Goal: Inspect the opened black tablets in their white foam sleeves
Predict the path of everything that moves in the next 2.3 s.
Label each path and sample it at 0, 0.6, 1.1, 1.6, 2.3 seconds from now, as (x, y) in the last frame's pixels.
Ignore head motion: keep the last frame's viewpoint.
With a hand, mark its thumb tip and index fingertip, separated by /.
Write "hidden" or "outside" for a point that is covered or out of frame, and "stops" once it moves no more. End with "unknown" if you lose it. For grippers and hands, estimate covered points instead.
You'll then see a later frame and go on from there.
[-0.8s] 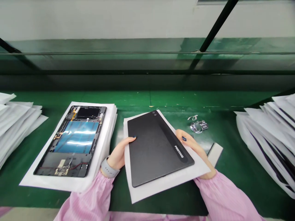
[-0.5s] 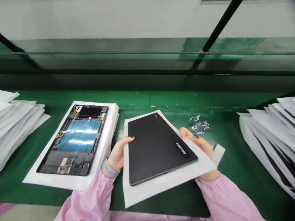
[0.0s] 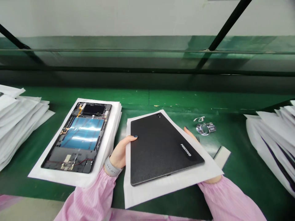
black tablet with white foam sleeve: (161, 150) (157, 148) (154, 149) (161, 133) (156, 143)
left hand: (135, 139)/(143, 140) (132, 141)/(142, 141) (133, 157)/(146, 151) (142, 145)/(138, 139) (138, 145)/(136, 134)
right hand: (193, 140)/(179, 128) (169, 144)/(164, 137) (161, 155)/(154, 145) (173, 142)/(173, 132) (172, 145)/(170, 137)

